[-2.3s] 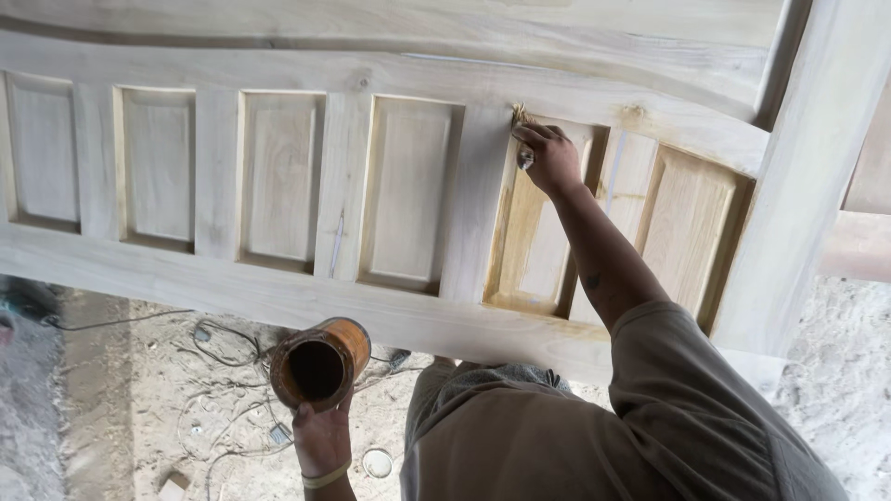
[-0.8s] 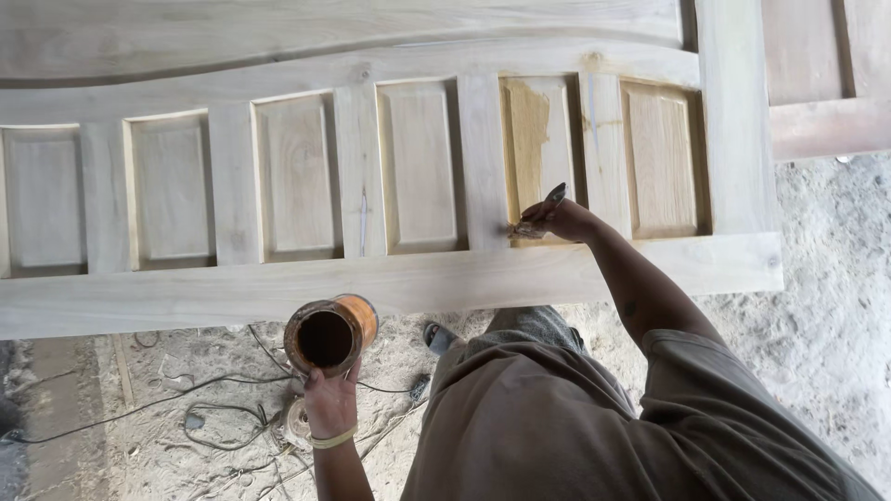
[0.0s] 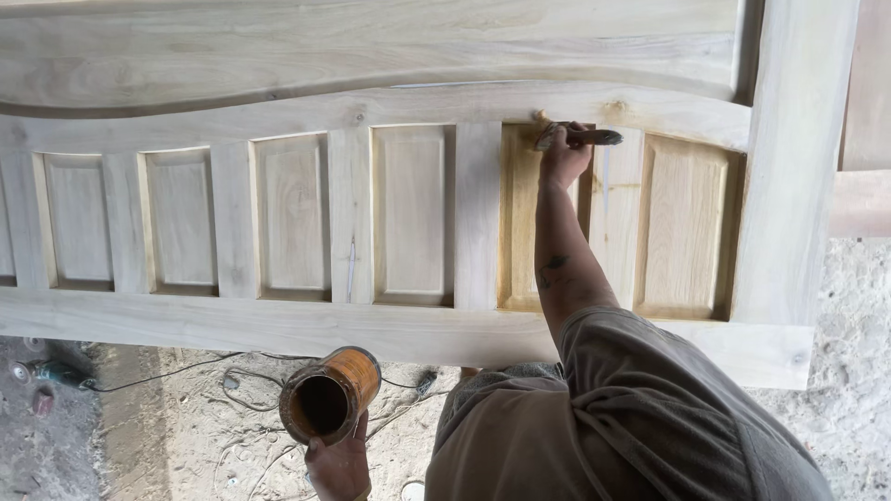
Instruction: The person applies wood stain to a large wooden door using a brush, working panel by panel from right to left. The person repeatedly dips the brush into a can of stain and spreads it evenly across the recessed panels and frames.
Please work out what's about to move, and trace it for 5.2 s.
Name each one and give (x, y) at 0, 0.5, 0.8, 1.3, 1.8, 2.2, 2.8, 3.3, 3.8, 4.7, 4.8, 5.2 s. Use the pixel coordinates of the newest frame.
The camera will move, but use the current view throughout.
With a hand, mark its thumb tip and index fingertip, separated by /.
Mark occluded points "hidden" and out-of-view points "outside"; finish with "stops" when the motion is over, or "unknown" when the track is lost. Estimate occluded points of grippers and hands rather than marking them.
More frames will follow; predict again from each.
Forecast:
orange can of wood stain: (330, 397) (317, 398) (307, 398) (310, 355) (338, 380) (336, 379) (334, 373) (336, 373) (334, 365) (337, 379) (342, 382) (347, 374)
paintbrush: (574, 135) (563, 137) (575, 155) (563, 300) (549, 163) (529, 243) (569, 279) (574, 138) (542, 293) (595, 167) (581, 129) (613, 126)
left hand: (316, 438)/(314, 395) (301, 448)/(300, 397) (291, 448)/(288, 393) (291, 396)/(298, 338) (321, 424)/(320, 374) (317, 421)/(320, 368) (314, 414)/(320, 359) (320, 415)/(320, 365) (316, 410)/(317, 360) (324, 422)/(310, 374) (331, 421)/(317, 373) (336, 418)/(326, 368)
right hand: (565, 121)/(575, 115) (568, 140)/(563, 125) (576, 161)/(567, 151) (561, 304)/(554, 293) (538, 174)/(533, 166) (528, 249)/(513, 242) (562, 288)/(557, 276) (569, 140)/(569, 127) (540, 303)/(534, 293) (593, 191)/(595, 178) (589, 156)/(589, 142) (606, 137)/(598, 124)

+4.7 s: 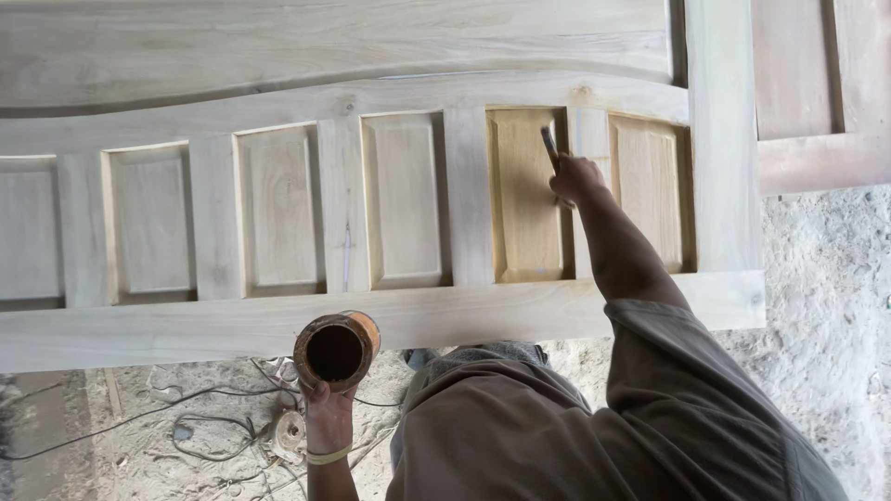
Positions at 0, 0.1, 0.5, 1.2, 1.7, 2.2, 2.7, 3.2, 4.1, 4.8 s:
orange can of wood stain: (337, 349) (342, 350) (348, 339) (318, 354) (304, 379) (307, 378) (308, 370) (286, 359) stops
paintbrush: (555, 160) (542, 130) (567, 123) (569, 239) (508, 249) (484, 116) (492, 173) (513, 267) (493, 120) (508, 243)
left hand: (326, 386)/(308, 350) (334, 382)/(315, 347) (341, 374)/(324, 340) (301, 395)/(290, 350) (293, 417)/(276, 376) (297, 412)/(290, 381) (295, 405)/(290, 373) (270, 405)/(272, 355) (273, 393)/(271, 361) (264, 403)/(271, 359)
right hand: (556, 179)/(556, 170) (550, 151)/(548, 141) (563, 132)/(555, 123) (556, 252)/(555, 244) (506, 256)/(500, 245) (482, 120)/(478, 110) (489, 174)/(485, 169) (513, 277)/(505, 266) (491, 126)/(488, 117) (507, 253)/(500, 242)

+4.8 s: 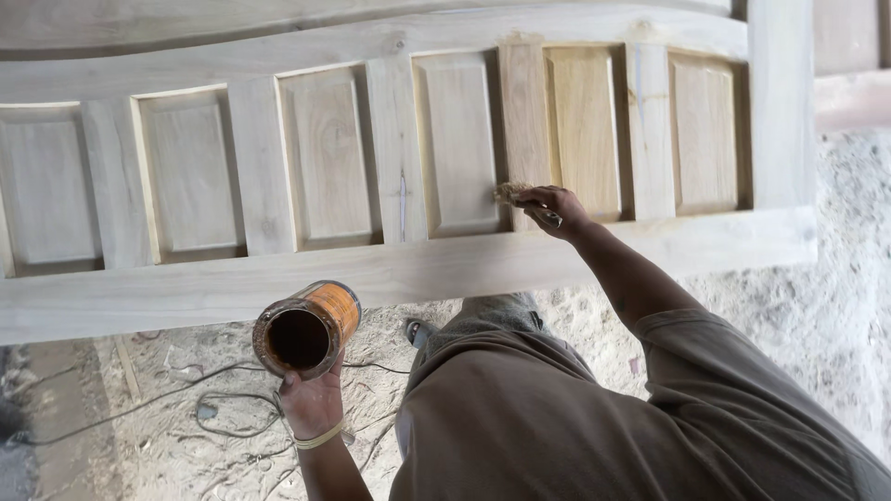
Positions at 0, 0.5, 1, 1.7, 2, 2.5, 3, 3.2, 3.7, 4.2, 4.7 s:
orange can of wood stain: (306, 330) (295, 360) (302, 370) (320, 372) (330, 344) (375, 287) (376, 312) (379, 308) (397, 308) (416, 281) (400, 249)
paintbrush: (526, 203) (553, 171) (479, 117) (479, 72) (495, 122) (514, 204) (416, 322) (407, 322) (446, 315) (486, 252) (483, 204)
left hand: (292, 375)/(291, 330) (286, 407)/(271, 356) (293, 412)/(281, 374) (315, 408)/(300, 378) (327, 374)/(303, 344) (376, 319)/(332, 297) (394, 335)/(345, 312) (406, 342)/(356, 316) (404, 336)/(356, 313) (426, 309)/(377, 287) (396, 275)/(365, 270)
right hand: (525, 213)/(518, 203) (540, 185)/(549, 183) (486, 141)/(489, 131) (483, 80)/(485, 66) (498, 127)/(501, 106) (517, 194)/(498, 192) (395, 335)/(408, 317) (395, 342)/(411, 320) (459, 308)/(458, 305) (484, 260)/(482, 250) (485, 203)/(479, 195)

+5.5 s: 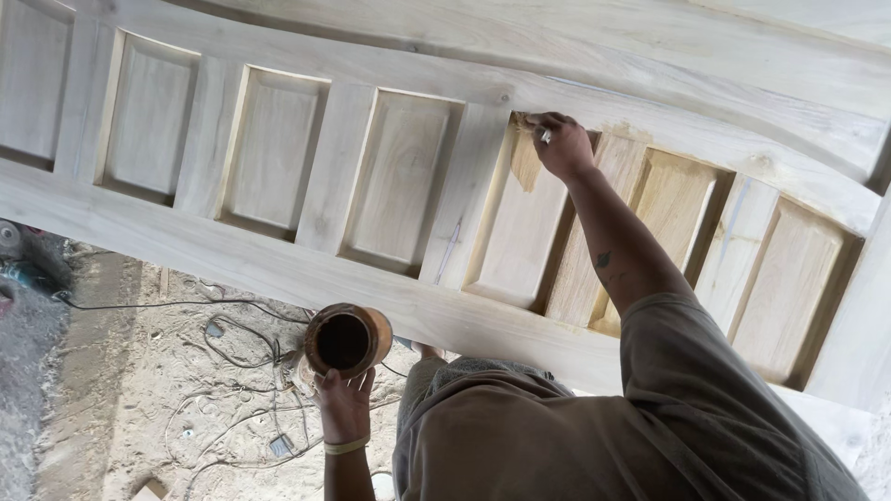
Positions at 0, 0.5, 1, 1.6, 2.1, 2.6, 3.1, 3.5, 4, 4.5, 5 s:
orange can of wood stain: (348, 341) (334, 330) (312, 337) (301, 338) (305, 345) (301, 353) (312, 356) (320, 356) (345, 324) (322, 361) (313, 359)
paintbrush: (533, 129) (493, 278) (517, 247) (562, 257) (536, 258) (530, 234) (557, 257) (592, 120) (534, 289) (556, 147) (515, 284)
left hand: (336, 368)/(323, 346) (320, 362)/(313, 333) (294, 370)/(287, 332) (282, 371)/(282, 335) (286, 385)/(284, 341) (285, 390)/(278, 348) (296, 384)/(296, 345) (305, 394)/(305, 354) (327, 362)/(329, 322) (306, 395)/(307, 351) (296, 394)/(302, 350)
right hand: (538, 129)/(529, 123) (491, 284)/(482, 274) (504, 262)/(502, 254) (563, 280)/(567, 270) (560, 282)/(553, 271) (521, 254)/(525, 247) (556, 267)/(550, 258) (584, 132)/(580, 123) (533, 298)/(525, 286) (546, 153)/(541, 144) (506, 285)/(501, 272)

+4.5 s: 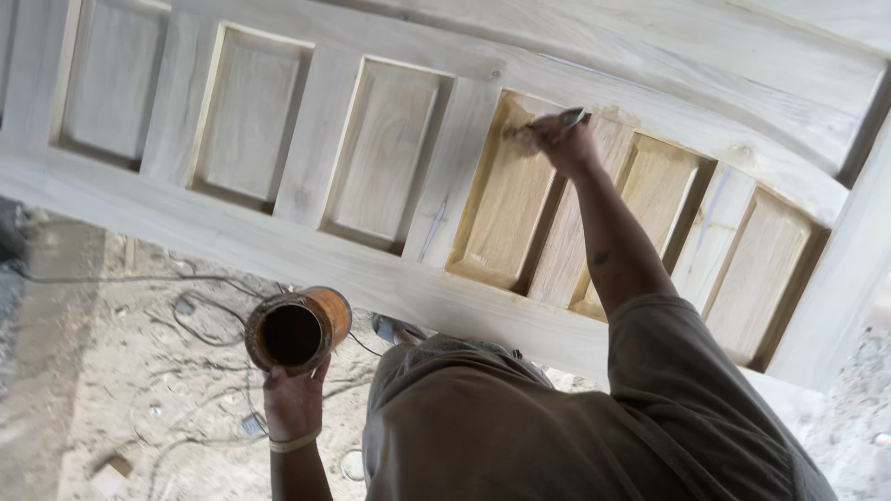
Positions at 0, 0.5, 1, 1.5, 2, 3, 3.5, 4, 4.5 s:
orange can of wood stain: (297, 330) (287, 329) (276, 347) (254, 351) (279, 308) (271, 337) (274, 328) (272, 334) (282, 338)
paintbrush: (546, 129) (497, 265) (518, 216) (546, 151) (564, 122) (607, 125) (564, 106) (503, 229) (550, 271)
left hand: (280, 364)/(281, 320) (268, 363)/(274, 320) (249, 388)/(260, 339) (231, 389)/(240, 347) (254, 339)/(265, 303) (247, 377)/(259, 334) (250, 367)/(256, 324) (250, 375)/(258, 325) (267, 373)/(254, 336)
right hand: (535, 135)/(532, 125) (487, 265)/(484, 251) (503, 233)/(506, 228) (531, 159)/(530, 149) (553, 110)/(562, 108) (597, 122)/(600, 122) (548, 112)/(549, 107) (496, 237)/(486, 226) (540, 274)/(541, 262)

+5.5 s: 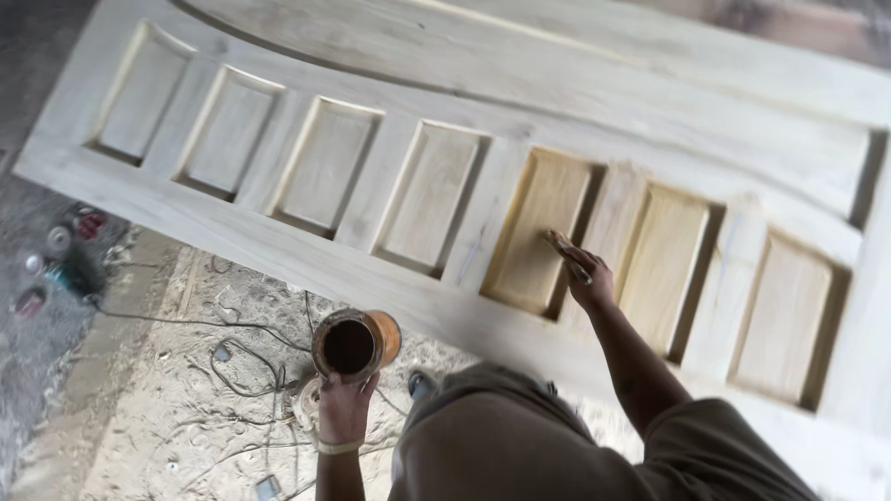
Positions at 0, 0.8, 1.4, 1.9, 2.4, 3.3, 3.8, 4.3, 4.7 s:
orange can of wood stain: (355, 344) (305, 377) (287, 364) (307, 326) (289, 313) (289, 299) (292, 294) (270, 300) (266, 295)
paintbrush: (568, 256) (538, 273) (512, 193) (527, 151) (501, 266) (516, 186) (515, 184) (500, 265) (506, 246)
left hand: (335, 374)/(339, 345) (282, 416)/(282, 367) (268, 389)/(276, 361) (289, 344)/(292, 326) (263, 338)/(278, 308) (266, 316)/(273, 299) (268, 311)/(282, 290) (245, 320)/(252, 292) (241, 318)/(246, 287)
right hand: (567, 265)/(567, 251) (524, 281)/(530, 266) (508, 202)/(509, 193) (525, 155)/(524, 145) (496, 268)/(495, 261) (507, 194)/(510, 187) (514, 183)/(512, 176) (496, 273)/(495, 263) (495, 250)/(498, 250)

